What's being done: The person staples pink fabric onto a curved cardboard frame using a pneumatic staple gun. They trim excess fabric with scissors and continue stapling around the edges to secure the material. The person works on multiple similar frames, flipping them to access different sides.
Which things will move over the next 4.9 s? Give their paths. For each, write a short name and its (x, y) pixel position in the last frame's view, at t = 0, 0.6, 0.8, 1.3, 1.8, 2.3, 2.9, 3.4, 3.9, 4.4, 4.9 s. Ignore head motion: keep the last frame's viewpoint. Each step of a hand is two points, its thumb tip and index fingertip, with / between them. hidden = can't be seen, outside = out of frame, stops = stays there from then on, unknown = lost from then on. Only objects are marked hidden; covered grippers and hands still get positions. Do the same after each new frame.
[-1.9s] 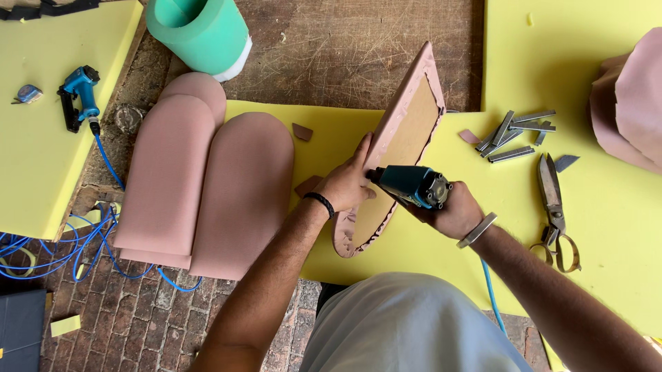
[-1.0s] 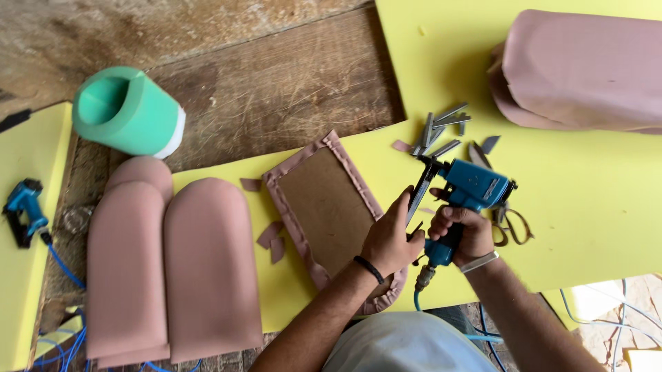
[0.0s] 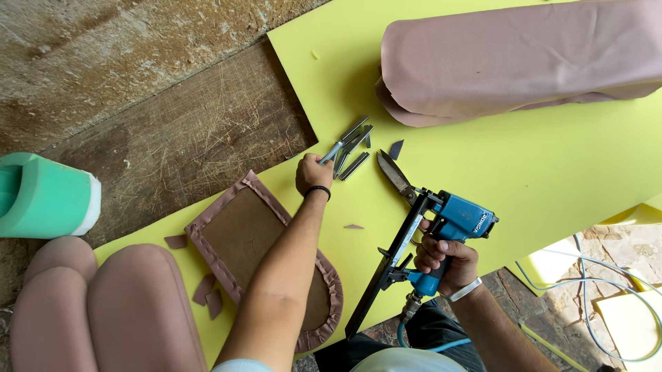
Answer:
blue pneumatic staple gun: (443, 229) (388, 224) (367, 227) (333, 219) (264, 233) (291, 249) (260, 253) (237, 245) (235, 264) (241, 239) (331, 201)
short pink upholstered arched panel: (259, 258) (259, 258) (259, 258) (259, 258) (259, 258) (273, 242) (228, 215) (228, 211) (220, 218) (212, 220) (217, 234)
strip of metal staples: (331, 154) (351, 216) (341, 237) hidden hidden hidden hidden hidden hidden hidden hidden
left hand: (329, 162)/(323, 162) (341, 241)/(341, 229) (329, 245)/(328, 234) (267, 268)/(292, 247) (260, 242)/(294, 244) (298, 291)/(275, 292) (236, 256)/(208, 232) (237, 256)/(209, 226) (237, 264)/(205, 230) (236, 267)/(203, 232) (221, 283)/(213, 254)
right hand: (442, 243)/(424, 225) (403, 232)/(381, 215) (386, 229)/(365, 213) (363, 207)/(346, 191) (302, 234)/(283, 222) (329, 258)/(335, 249) (303, 257)/(307, 248) (284, 244)/(288, 230) (280, 262)/(280, 248) (282, 242)/(284, 228) (359, 215)/(361, 182)

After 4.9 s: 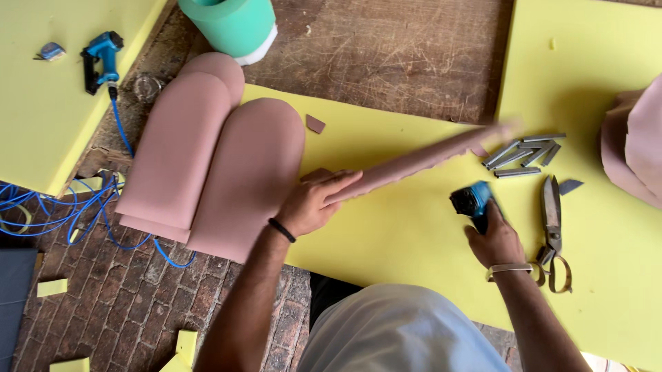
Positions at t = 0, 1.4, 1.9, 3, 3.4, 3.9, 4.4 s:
blue pneumatic staple gun: (475, 203) (478, 218) (478, 218) (478, 218) (517, 266) (632, 288) (658, 299)
short pink upholstered arched panel: (403, 167) (259, 181) (195, 160) (171, 167) stops
long pink fabric sheet: (647, 134) (647, 134) (647, 134) (647, 134) (647, 134) (647, 134) outside
left hand: (338, 200)/(355, 173) (235, 157)/(233, 149) (177, 143)/(153, 128) (315, 178)/(314, 153) (423, 244)/(430, 228) (526, 226)/(524, 221) (616, 146)/(570, 142)
right hand: (469, 228)/(491, 202) (294, 198)/(307, 191) (248, 195)/(255, 178) (455, 257)/(468, 252) (471, 294)/(513, 276) (561, 314)/(585, 294) (588, 318)/(621, 302)

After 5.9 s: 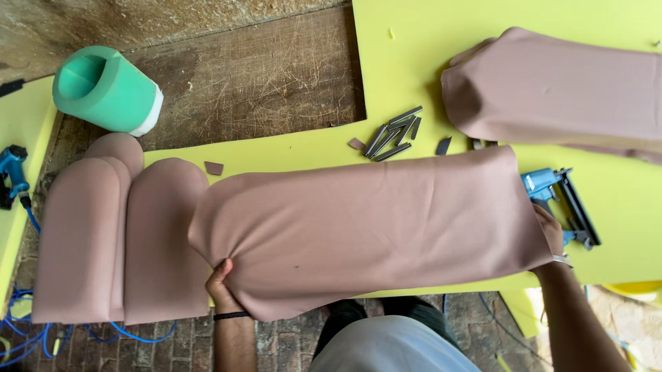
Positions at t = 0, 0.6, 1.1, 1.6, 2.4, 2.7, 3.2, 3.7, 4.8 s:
long pink fabric sheet: (372, 227) (361, 235) (365, 227) (357, 230) (365, 236) (362, 236) (354, 232) (351, 235) (394, 252)
long foam-padded arched board: (372, 232) (358, 240) (329, 267) hidden hidden hidden hidden hidden (387, 251)
left hand: (233, 260)/(236, 246) (253, 229)/(243, 231) (213, 199)/(217, 192) (238, 223)/(238, 222) (239, 228)/(239, 226) (243, 233)/(228, 229) (362, 249)/(359, 218) (277, 207)/(255, 188) (249, 186)/(254, 195)
right hand: (524, 202)/(522, 197) (463, 280)/(484, 279) (510, 265)/(520, 245) (478, 274)/(483, 269) (481, 277)/(483, 284) (469, 278)/(484, 279) (358, 264)/(370, 231) (409, 248)/(457, 228) (533, 222)/(505, 215)

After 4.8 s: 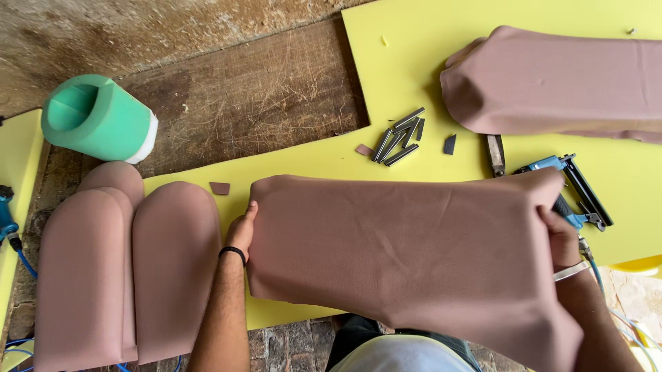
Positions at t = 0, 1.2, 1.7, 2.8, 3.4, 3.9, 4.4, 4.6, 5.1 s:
blue pneumatic staple gun: (564, 186) (564, 186) (564, 186) (360, 44) (368, 155) (341, 224) (377, 194) (371, 201) (310, 273)
long pink fabric sheet: (409, 253) (117, 208) (101, 166) (169, 150) (151, 185) (141, 189) (138, 101) (146, 95) (137, 132)
long foam-padded arched board: (403, 253) (197, 253) (209, 209) (255, 195) (223, 247) (183, 232) (215, 175) (213, 165) (209, 150)
left hand: (253, 203)/(258, 212) (87, 44)/(148, 27) (128, 80)/(113, 21) (239, 57)/outside outside/(153, 2) (22, 161)/(124, 13) (18, 12)/outside outside (83, 75)/outside
right hand: (542, 209)/(513, 205) (148, 108)/(159, 50) (403, 167)/(413, 154) (356, 119)/(353, 91) (368, 198)/(356, 150) (331, 247)/(328, 215) (378, 214)/(373, 180) (297, 214)/(297, 150) (176, 214)/(143, 132)

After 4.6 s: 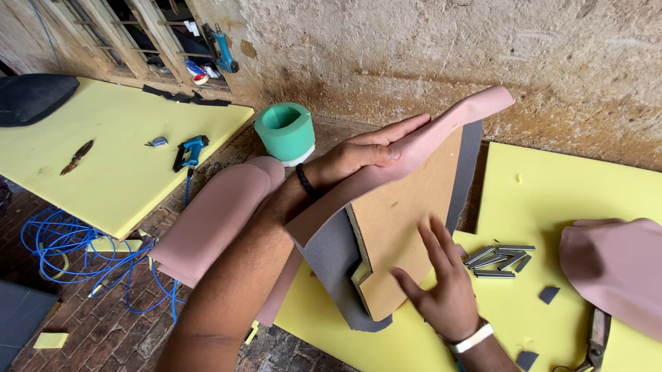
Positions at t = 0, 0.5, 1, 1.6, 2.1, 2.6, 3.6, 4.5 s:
blue pneumatic staple gun: (456, 314) (441, 313) (441, 313) (460, 297) (460, 215) (502, 219) (551, 213) (505, 360)
long pink fabric sheet: (388, 170) (367, 183) (389, 152) (406, 154) (414, 153) (390, 170) (402, 191) (426, 196)
long foam-padded arched board: (403, 222) (403, 213) (403, 219) (407, 226) (403, 244) (404, 241) (415, 247) (433, 241)
left hand: (389, 125)/(425, 118) (376, 153)/(398, 119) (374, 173)/(383, 139) (379, 192)/(389, 140) (382, 204)/(400, 142) (409, 113)/(434, 111) (442, 156)/(456, 117) (461, 165)/(482, 132)
right hand: (402, 282)/(429, 239) (346, 233)/(370, 184) (419, 241)/(430, 228) (449, 312)/(458, 302) (453, 254)/(456, 222) (472, 250)/(481, 236) (490, 244)/(487, 211) outside/(505, 351)

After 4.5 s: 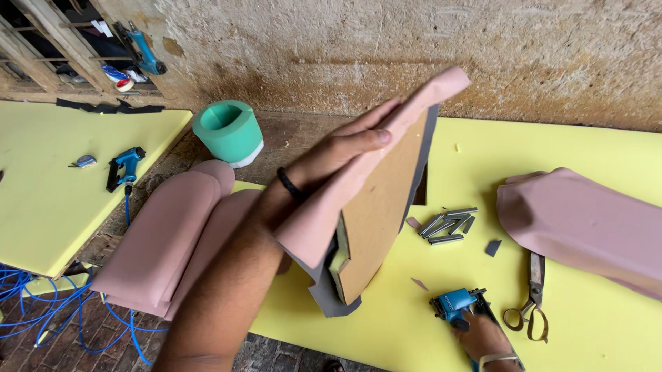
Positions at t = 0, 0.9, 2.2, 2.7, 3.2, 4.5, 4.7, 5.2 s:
blue pneumatic staple gun: (460, 310) outside (504, 334) (499, 324) (468, 301) stops
long pink fabric sheet: (362, 170) (416, 200) (369, 243) (381, 178) (337, 210) (337, 199) (336, 202) (326, 209)
long foam-padded arched board: (374, 212) (409, 272) (354, 302) (346, 222) (411, 204) (420, 198) (423, 197) (418, 214)
left hand: (386, 136)/(404, 103) (267, 242)/(290, 242) (255, 242)/(254, 244) (291, 137)/(284, 148) (426, 119)/(420, 79) (421, 119)/(415, 117) (420, 114)/(414, 107) (403, 80)/(405, 103)
right hand: (451, 326)/(462, 302) (535, 231)/(558, 239) (484, 356)/(498, 331) (485, 356)/(507, 339) (419, 110)/(422, 45) (436, 88)/(435, 85) (442, 83)/(437, 78) (440, 130)/(440, 117)

